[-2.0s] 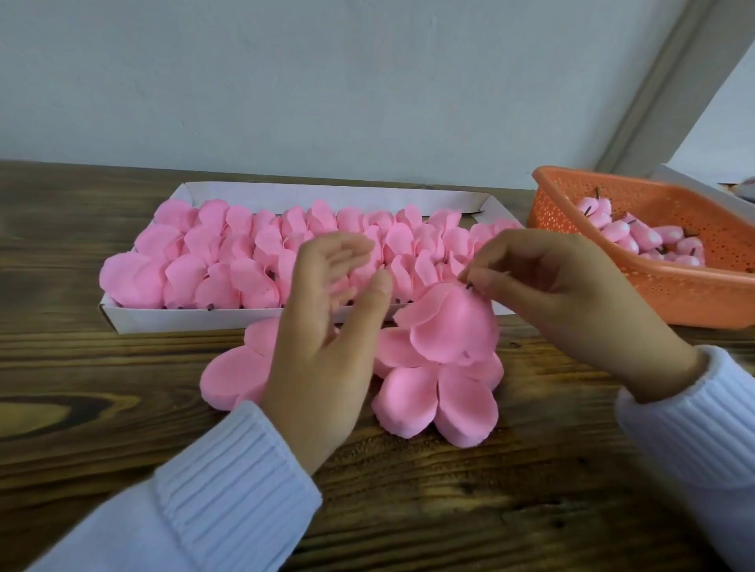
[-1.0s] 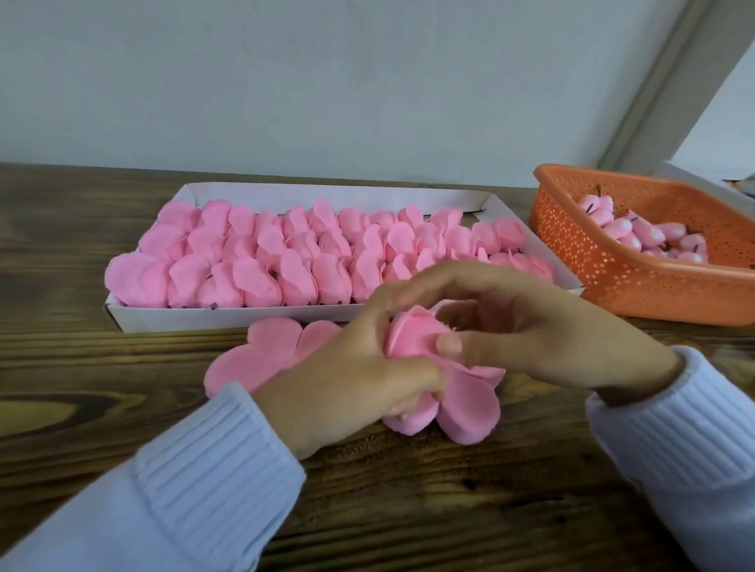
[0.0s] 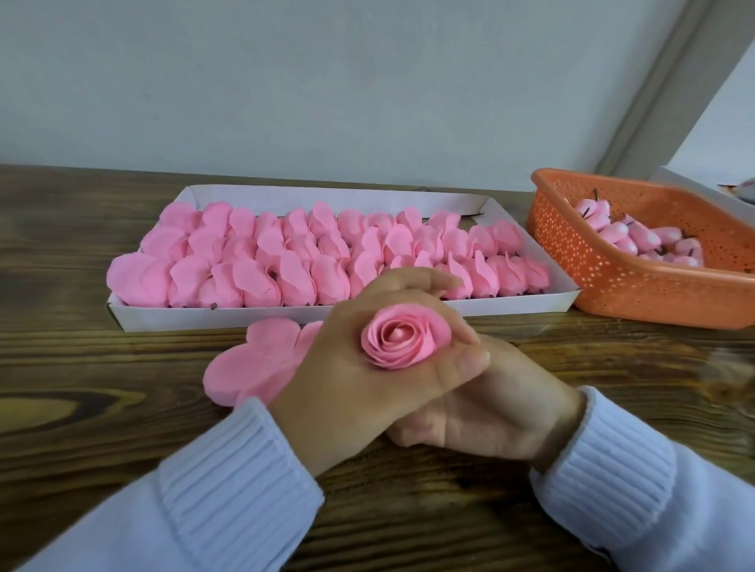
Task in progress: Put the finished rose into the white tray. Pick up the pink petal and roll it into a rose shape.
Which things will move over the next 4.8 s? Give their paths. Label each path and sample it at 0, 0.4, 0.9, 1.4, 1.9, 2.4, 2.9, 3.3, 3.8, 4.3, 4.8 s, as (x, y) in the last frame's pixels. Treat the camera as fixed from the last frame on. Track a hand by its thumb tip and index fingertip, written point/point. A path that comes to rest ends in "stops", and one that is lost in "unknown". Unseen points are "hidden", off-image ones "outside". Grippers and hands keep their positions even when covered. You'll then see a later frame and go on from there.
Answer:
pink rose: (403, 336) (392, 338) (392, 346) (372, 332) (383, 215) (464, 203) (447, 217) stops
left hand: (482, 363)/(480, 352) (480, 347)/(466, 368) (480, 338)/(462, 380) (403, 266)/(420, 321) (298, 237)/(333, 245) (324, 263)/(336, 267) (343, 274)/(358, 283) (343, 273)/(361, 277) (359, 285)/(367, 282) (364, 290)/(371, 285) (385, 337)/(399, 319)
right hand: (394, 349)/(360, 356) (404, 345)/(354, 363) (385, 331)/(367, 374) (369, 342)/(362, 323) (392, 233)/(401, 234) (470, 206)/(474, 199) (458, 213)/(461, 197) (522, 125)/(519, 119) (706, 266)/(708, 270) (621, 289)/(627, 294) (474, 234)/(454, 262)

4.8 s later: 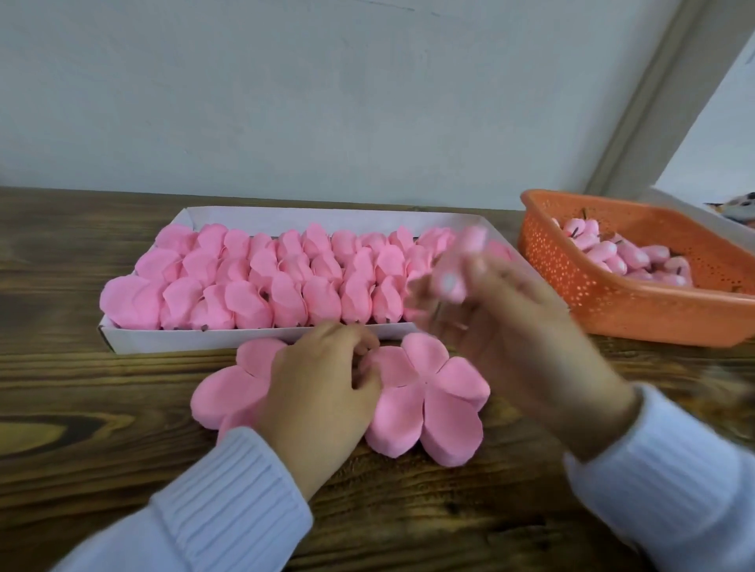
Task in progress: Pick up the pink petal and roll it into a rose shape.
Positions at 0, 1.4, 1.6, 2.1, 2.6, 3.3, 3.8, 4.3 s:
pink rosebud with stem: (457, 265) (451, 302) (450, 302) (458, 296) (461, 301) (456, 303) (478, 294) (437, 317)
pink five-petal layer: (426, 387) (424, 388) (423, 387) (422, 384) (412, 364) (414, 347) (398, 350) (394, 349)
left hand: (374, 357)/(388, 340) (384, 358)/(392, 348) (384, 365)/(387, 355) (375, 366)/(373, 364) (359, 308)/(368, 334) (405, 348)/(412, 327) (392, 341)/(400, 350) (377, 349)/(402, 334)
right hand: (455, 259)/(437, 286) (456, 290)/(427, 311) (456, 293)/(427, 315) (464, 290)/(436, 307) (456, 301)/(429, 297) (444, 318)/(435, 308) (466, 300)/(452, 305) (420, 330)/(417, 302)

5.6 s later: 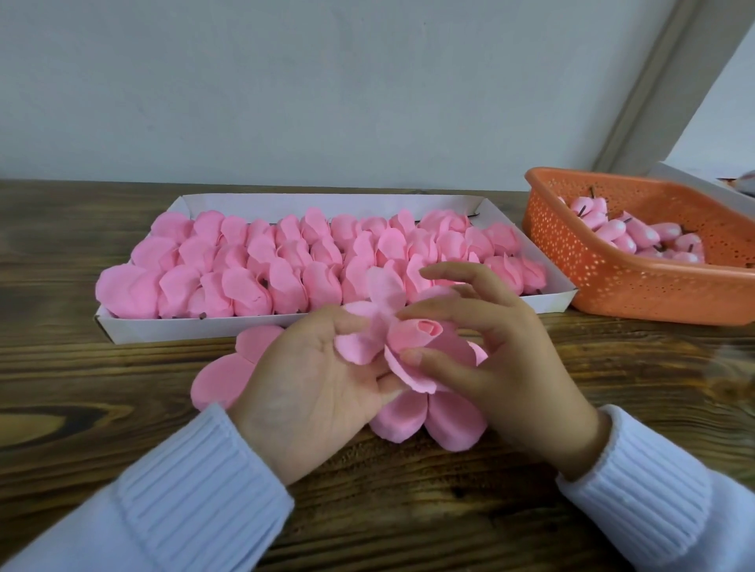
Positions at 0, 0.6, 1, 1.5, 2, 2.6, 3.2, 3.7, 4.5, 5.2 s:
pink rosebud with stem: (414, 334) (390, 345) (395, 360) (383, 341) (374, 332) (390, 349) (387, 354) (360, 331) (374, 355) (366, 361)
pink five-petal layer: (395, 334) (408, 345) (418, 374) (413, 363) (416, 378) (418, 381) (416, 382) (393, 360) (400, 365) (398, 344)
left hand: (385, 328)/(433, 304) (415, 358)/(445, 321) (424, 394)/(390, 263) (455, 357)/(453, 361) (422, 313)/(445, 354) (462, 355)/(470, 360) (452, 358)/(474, 375) (414, 311)/(457, 323) (452, 347)/(486, 323) (443, 341)/(438, 250)
right hand: (403, 354)/(393, 314) (403, 374)/(403, 268) (403, 389)/(395, 282) (396, 369)/(397, 290) (424, 316)/(421, 317) (425, 326)/(436, 296) (447, 317)/(440, 294) (383, 373)/(399, 293) (406, 377)/(393, 269) (442, 299)/(413, 339)

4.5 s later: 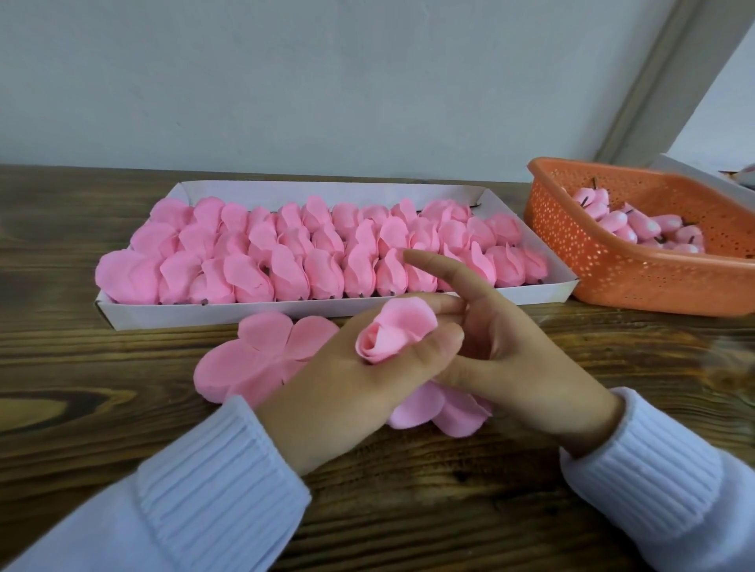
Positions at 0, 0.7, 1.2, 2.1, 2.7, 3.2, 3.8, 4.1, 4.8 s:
pink rosebud with stem: (380, 341) (372, 346) (356, 325) (347, 320) (384, 342) (359, 322) (388, 350) (373, 339) (386, 331)
pink five-petal layer: (406, 350) (404, 330) (396, 323) (397, 330) (410, 342) (398, 328) (418, 328) (399, 325) (406, 323)
left hand: (459, 332)/(492, 308) (451, 325)/(445, 234) (430, 306)/(451, 268) (422, 296)/(437, 278) (492, 394)/(490, 295) (446, 306)/(450, 242) (476, 343)/(494, 332) (453, 330)/(477, 335) (480, 360)/(472, 309)
right hand: (411, 362)/(398, 255) (448, 285)/(418, 325) (427, 302)/(426, 306) (415, 330)/(438, 286) (405, 357)/(411, 291) (425, 316)/(414, 297) (434, 308)/(448, 307) (444, 307)/(434, 296) (414, 334)/(391, 300)

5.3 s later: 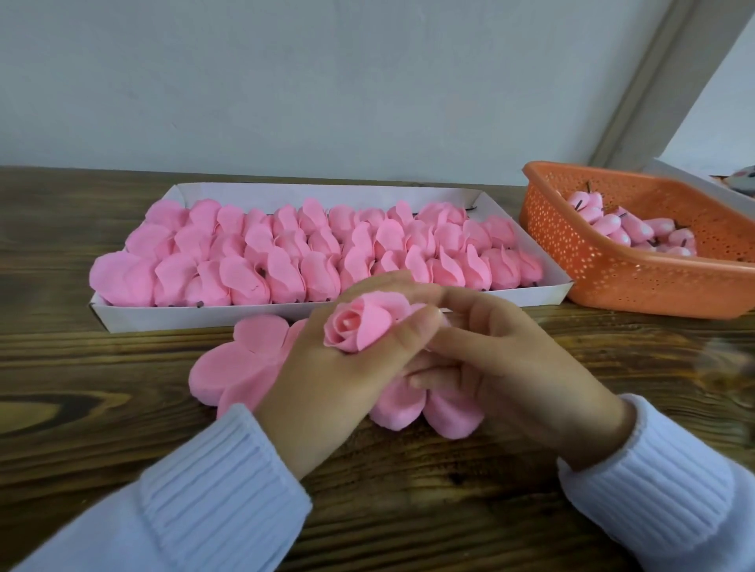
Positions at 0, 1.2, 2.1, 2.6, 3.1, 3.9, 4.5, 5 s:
pink rosebud with stem: (357, 323) (340, 306) (383, 339) (393, 338) (402, 337) (375, 307) (379, 319) (379, 329)
pink five-petal layer: (376, 318) (366, 306) (393, 332) (398, 338) (404, 345) (377, 310) (384, 320) (386, 329)
left hand: (443, 324)/(450, 297) (405, 275)/(434, 299) (469, 348)/(487, 304) unknown
right hand: (411, 327)/(386, 309) (433, 304)/(422, 303) (447, 311)/(430, 292) unknown

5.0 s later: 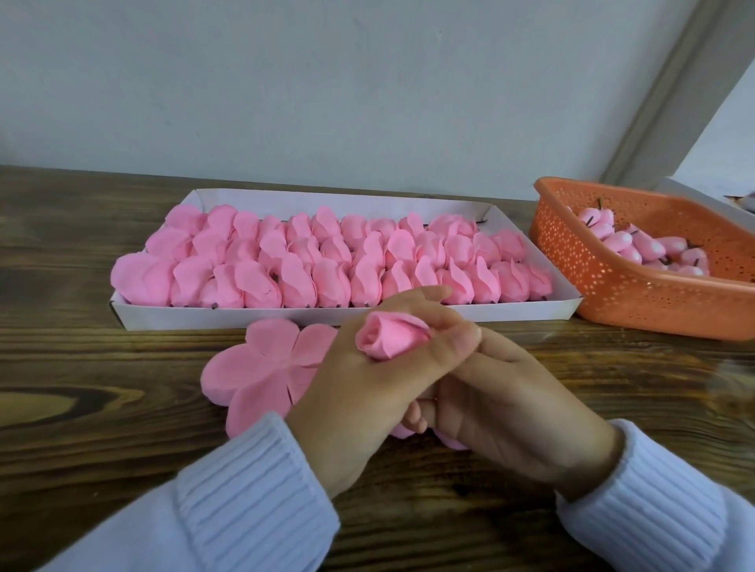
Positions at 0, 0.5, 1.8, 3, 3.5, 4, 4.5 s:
pink rosebud with stem: (388, 336) (381, 335) (322, 311) (263, 299) (282, 306) (307, 322) (342, 315)
pink five-petal layer: (395, 336) (384, 335) (322, 311) (263, 299) (282, 306) (307, 322) (342, 315)
pink five-petal layer: (277, 370) (277, 370) (277, 370) (294, 383) (430, 332) (427, 353) (400, 356)
left hand: (475, 336)/(483, 326) (488, 335)/(475, 329) (307, 208)/(322, 235) (247, 223)/(247, 236) (264, 222)/(269, 238) (291, 239)/(302, 254) (313, 232)/(333, 251)
right hand: (421, 337)/(375, 353) (415, 351)/(376, 338) (403, 344)/(395, 355) (366, 385)/(345, 384) (424, 290)/(455, 293) (432, 321)/(445, 326) (403, 346)/(433, 338)

